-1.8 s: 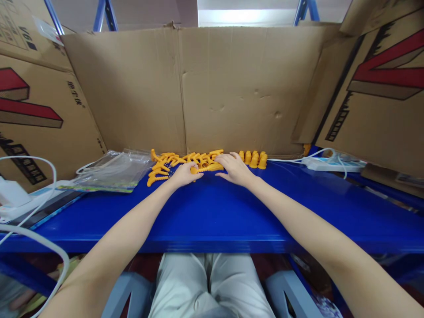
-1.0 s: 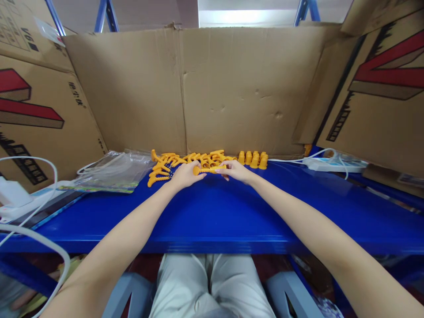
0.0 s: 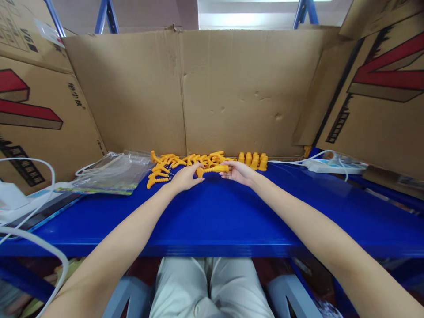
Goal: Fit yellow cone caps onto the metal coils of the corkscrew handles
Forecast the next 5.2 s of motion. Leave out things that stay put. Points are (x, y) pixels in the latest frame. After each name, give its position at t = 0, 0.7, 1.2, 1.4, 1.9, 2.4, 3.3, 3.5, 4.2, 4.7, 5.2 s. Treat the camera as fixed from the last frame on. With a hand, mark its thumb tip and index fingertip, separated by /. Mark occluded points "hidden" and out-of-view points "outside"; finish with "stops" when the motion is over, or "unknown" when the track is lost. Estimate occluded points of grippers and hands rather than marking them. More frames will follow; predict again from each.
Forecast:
yellow corkscrew handle with metal coil: (202, 171) (202, 169) (203, 168) (206, 164) (210, 148) (216, 153) stops
yellow cone cap: (221, 169) (221, 167) (222, 166) (225, 162) (221, 151) hidden hidden hidden hidden hidden hidden
yellow corkscrew handle with metal coil: (155, 181) (155, 181) (155, 181) (155, 181) (155, 181) (155, 181) (155, 181) (155, 181) (173, 174) (185, 169) (198, 175)
yellow cone cap: hidden hidden hidden hidden hidden (248, 160) (245, 166) (247, 169) (247, 169) (250, 168) (222, 175)
left hand: (202, 179)/(203, 169) (201, 176)/(203, 165) (202, 174)/(203, 163) (203, 174)/(203, 159) (202, 178)/(201, 180) (202, 179)/(201, 181) (201, 179)/(200, 181) (186, 172)/(187, 172) unknown
right hand: (222, 163)/(221, 163) (223, 162)/(221, 162) (223, 161)/(221, 161) (227, 158)/(225, 157) (216, 150)/(213, 146) (209, 164)/(207, 161) (244, 164)/(243, 161) (245, 166)/(246, 162) (244, 172)/(248, 168) (245, 170)/(246, 159) (224, 178)/(222, 174)

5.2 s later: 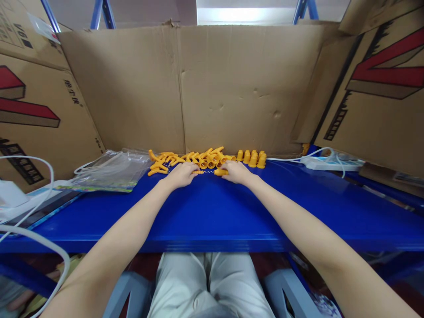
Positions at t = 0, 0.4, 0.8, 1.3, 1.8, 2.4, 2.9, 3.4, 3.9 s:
yellow cone cap: (221, 172) (215, 172) (212, 172) stops
left hand: (197, 173)/(199, 172) (200, 173)/(203, 173) (201, 173)/(204, 173) (198, 173)/(199, 163) (195, 174)/(196, 169) stops
right hand: (223, 176)/(220, 171) (214, 176)/(210, 171) (214, 175)/(209, 171) (212, 175)/(208, 170) (214, 174)/(209, 167) (216, 160)/(221, 175) (215, 170)/(217, 166) (214, 163)/(219, 176) (214, 161)/(218, 175)

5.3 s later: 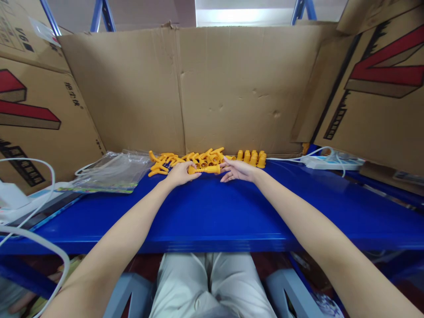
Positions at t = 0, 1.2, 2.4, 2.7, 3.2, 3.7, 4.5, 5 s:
yellow corkscrew handle with metal coil: (195, 170) (194, 170) (203, 156) hidden hidden hidden hidden hidden
yellow cone cap: (213, 169) (212, 169) (206, 162) hidden hidden hidden hidden hidden
yellow cone cap: (240, 155) (240, 155) (240, 155) (240, 156) (239, 156) (239, 157) (244, 167) (245, 167)
left hand: (200, 174)/(195, 171) (200, 174)/(195, 171) (197, 177)/(196, 176) (197, 178)/(196, 177) (197, 178)/(196, 177) (197, 178)/(196, 177) (194, 175)/(193, 176) (161, 177)/(164, 171)
right hand: (222, 157)/(218, 166) (215, 162)/(218, 166) (204, 166)/(201, 160) (227, 148)/(226, 144) (241, 155)/(239, 153) (239, 155)/(240, 155) (243, 161)/(244, 164) (243, 161)/(244, 163)

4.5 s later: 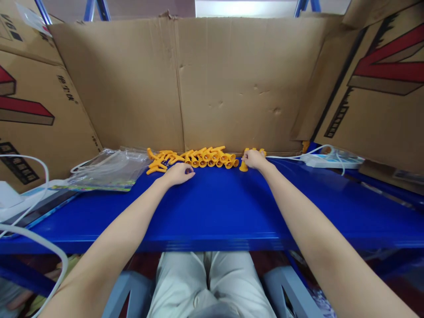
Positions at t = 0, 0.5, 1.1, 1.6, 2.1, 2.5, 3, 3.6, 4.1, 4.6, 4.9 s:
yellow corkscrew handle with metal coil: (155, 170) (160, 169) (167, 164) (195, 172) (195, 171) (195, 171) (196, 171) (194, 170) stops
yellow cone cap: (244, 165) (245, 165) (242, 164) (222, 173) (213, 171) (214, 171) (215, 169) (212, 168) stops
left hand: (193, 173)/(192, 174) (160, 175)/(162, 169) (166, 166)/(168, 163) (192, 173)/(194, 170) (196, 173)/(196, 170) stops
right hand: (243, 159)/(244, 162) (243, 159)/(243, 161) (239, 170)/(240, 164) (226, 175)/(223, 173) (215, 174)/(209, 169) (212, 174)/(207, 168) (216, 161)/(219, 176) (214, 169)/(218, 170) (215, 158)/(219, 175) (214, 168)/(215, 167) (213, 166)/(216, 172)

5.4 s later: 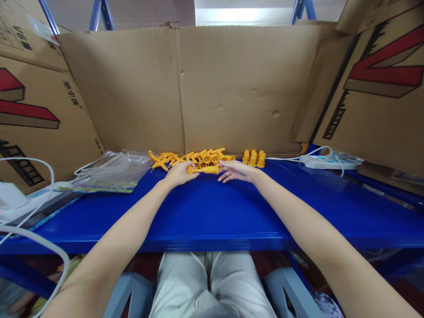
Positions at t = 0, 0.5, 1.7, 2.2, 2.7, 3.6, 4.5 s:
yellow corkscrew handle with metal coil: (193, 170) (194, 170) (197, 154) hidden hidden hidden hidden
yellow cone cap: (211, 170) (211, 169) (201, 160) hidden hidden hidden hidden
yellow corkscrew handle with metal coil: (159, 164) (159, 164) (160, 166) (163, 158) (169, 161) (183, 166) (187, 170)
left hand: (198, 174)/(194, 170) (197, 174)/(194, 170) (166, 175)/(171, 168) (165, 158)/(166, 159) unknown
right hand: (217, 161)/(216, 167) (213, 165)/(215, 167) (198, 163)/(196, 159) (229, 149)/(226, 140) (255, 164)/(256, 154) (248, 163)/(249, 160) (243, 169)/(246, 163)

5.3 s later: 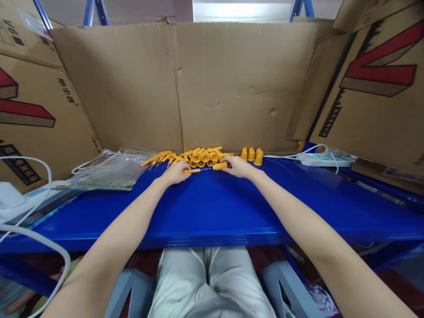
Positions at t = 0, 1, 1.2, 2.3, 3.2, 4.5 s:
yellow corkscrew handle with metal coil: (191, 171) (194, 170) (193, 168) (194, 168) (191, 167) (206, 138)
yellow cone cap: (220, 166) (213, 168) (213, 167) (212, 168) (208, 166) (218, 141)
left hand: (190, 173)/(190, 173) (195, 171)/(196, 168) (194, 172)/(197, 163) (193, 172)/(194, 168) (196, 171)/(191, 166) (180, 169)/(176, 163)
right hand: (223, 170)/(219, 164) (216, 172)/(212, 165) (214, 171)/(212, 163) (215, 156)/(218, 174) (213, 168)/(212, 165) (213, 146)/(213, 135)

